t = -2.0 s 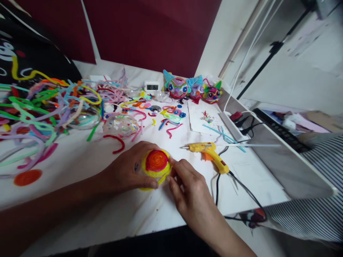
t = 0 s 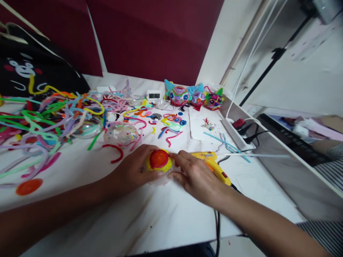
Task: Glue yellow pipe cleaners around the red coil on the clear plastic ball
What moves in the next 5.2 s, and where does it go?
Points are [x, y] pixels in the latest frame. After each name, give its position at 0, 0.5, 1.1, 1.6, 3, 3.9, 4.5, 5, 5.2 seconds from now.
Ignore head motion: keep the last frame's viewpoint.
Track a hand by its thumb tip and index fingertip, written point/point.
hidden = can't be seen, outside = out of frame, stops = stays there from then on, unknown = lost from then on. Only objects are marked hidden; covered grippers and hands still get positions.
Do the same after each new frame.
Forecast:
left hand: [163, 173]/[160, 154] [166, 176]/[163, 155] [167, 182]/[157, 151] [163, 175]/[163, 151] [165, 173]/[161, 155] [157, 175]/[163, 152] [157, 180]/[165, 149] [160, 182]/[167, 151] [161, 183]/[168, 153]
right hand: [170, 172]/[164, 159] [170, 170]/[166, 157] [171, 171]/[166, 156] [166, 174]/[172, 159] [175, 174]/[167, 164] stops

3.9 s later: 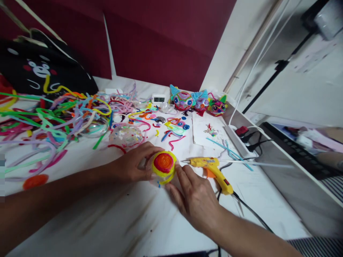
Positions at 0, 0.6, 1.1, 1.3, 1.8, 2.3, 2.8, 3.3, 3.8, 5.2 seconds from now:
yellow hot glue gun: [211, 166] [211, 166] [211, 166] [211, 166] [211, 166] [210, 166] [210, 165] [209, 165] [215, 145] [204, 161]
yellow pipe cleaner: [169, 173] [169, 176] [169, 176] [169, 176] [171, 172] [169, 171] [168, 165] stops
left hand: [159, 178]/[166, 155] [160, 183]/[168, 151] [162, 185]/[170, 154] [163, 186]/[171, 156] [161, 185]/[169, 156] [160, 182]/[166, 156] [161, 178]/[163, 151] [158, 183]/[163, 151] [158, 185]/[163, 150] [159, 185]/[163, 152]
right hand: [168, 180]/[172, 166] [170, 178]/[171, 163] [172, 179]/[169, 163] [172, 179]/[169, 165] [177, 173]/[174, 162] [192, 161]/[188, 159] [212, 169]/[215, 167] [213, 176]/[216, 178] [213, 159]/[215, 156] [195, 174]/[193, 173]

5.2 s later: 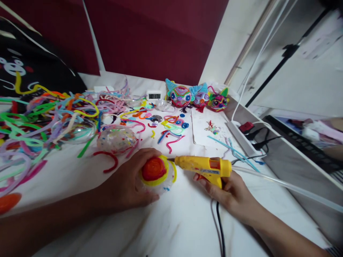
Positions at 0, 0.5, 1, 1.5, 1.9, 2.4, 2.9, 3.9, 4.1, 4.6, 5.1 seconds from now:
yellow hot glue gun: [208, 168] [205, 168] [208, 171] [209, 172] [208, 171] [207, 171] [210, 174] [211, 177] stops
right hand: [197, 183]/[195, 181] [196, 181]/[195, 183] [200, 183]/[200, 187] [201, 185]/[204, 192] [200, 184]/[204, 191] [200, 184]/[200, 186] [202, 187]/[202, 187] [205, 188]/[205, 192] [206, 189]/[206, 193] [205, 188]/[206, 192] [204, 188]/[203, 188]

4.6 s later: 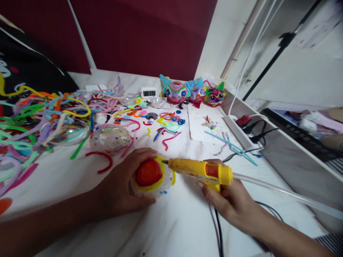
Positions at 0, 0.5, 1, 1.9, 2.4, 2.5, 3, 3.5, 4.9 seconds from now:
clear plastic ball with red coil: [151, 177] [151, 178] [149, 175] [147, 170] [148, 173] [148, 174] [151, 178] [151, 180] [147, 169]
yellow hot glue gun: [205, 172] [205, 172] [207, 175] [207, 182] [208, 177] [208, 178] [208, 177] [207, 177] [208, 184]
yellow pipe cleaner: [162, 176] [162, 177] [161, 174] [158, 167] [160, 171] [160, 172] [163, 177] [164, 179] [158, 166]
left hand: [155, 196]/[156, 157] [155, 197]/[156, 157] [154, 193]/[153, 154] [154, 189]/[150, 149] [154, 192]/[152, 152] [154, 193]/[153, 153] [155, 196]/[156, 157] [155, 196]/[157, 159] [154, 187]/[150, 148]
right hand: [200, 184]/[201, 188] [199, 184]/[198, 184] [201, 184]/[198, 184] [202, 192]/[199, 189] [203, 188]/[199, 187] [204, 188]/[200, 186] [203, 188]/[199, 185] [202, 187]/[198, 185] [200, 194]/[196, 187]

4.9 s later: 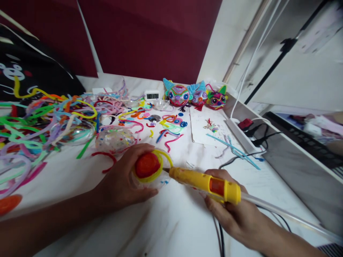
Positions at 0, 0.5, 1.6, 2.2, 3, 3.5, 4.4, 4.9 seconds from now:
clear plastic ball with red coil: [150, 170] [150, 169] [153, 178] [153, 177] [152, 176] [152, 174] [149, 179] [145, 183]
yellow hot glue gun: [210, 186] [219, 166] [198, 161] stops
yellow pipe cleaner: [161, 167] [161, 167] [167, 177] [164, 178] [162, 178] [162, 178] [158, 184] [158, 184]
left hand: [156, 188]/[153, 150] [156, 185]/[153, 150] [155, 193]/[158, 158] [154, 192]/[157, 159] [154, 188]/[156, 161] [153, 187]/[155, 162] [155, 192]/[148, 168] [146, 203]/[150, 171]
right hand: [202, 196]/[198, 189] [204, 177]/[205, 176] [185, 182]/[187, 178] [171, 185]/[168, 178] [166, 183]/[160, 180] [161, 187]/[156, 175] [165, 185]/[154, 187] [165, 186]/[154, 181]

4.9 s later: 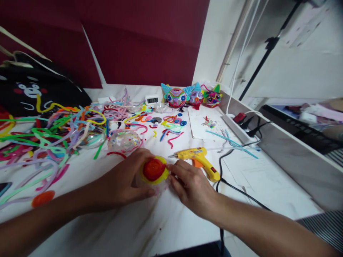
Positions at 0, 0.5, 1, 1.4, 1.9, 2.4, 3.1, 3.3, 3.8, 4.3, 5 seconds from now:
clear plastic ball with red coil: [154, 174] [155, 174] [155, 174] [157, 173] [160, 173] [159, 173] [159, 173] [159, 173] [159, 173] stops
left hand: [156, 190]/[157, 164] [152, 188]/[155, 161] [153, 187]/[156, 160] [157, 188]/[156, 160] [166, 187]/[155, 161] [166, 187]/[159, 156] [165, 187]/[160, 159] [164, 186]/[160, 159] [162, 187]/[159, 160] [166, 191]/[165, 159] [166, 191]/[165, 160]
right hand: [171, 175]/[161, 173] [171, 173]/[162, 171] [170, 173]/[162, 173] [172, 171]/[163, 169] [175, 167]/[166, 169] [175, 166]/[164, 167] [176, 169]/[164, 169] [175, 170]/[164, 169] [175, 169]/[164, 168] [175, 169]/[165, 166] [175, 170]/[168, 168]

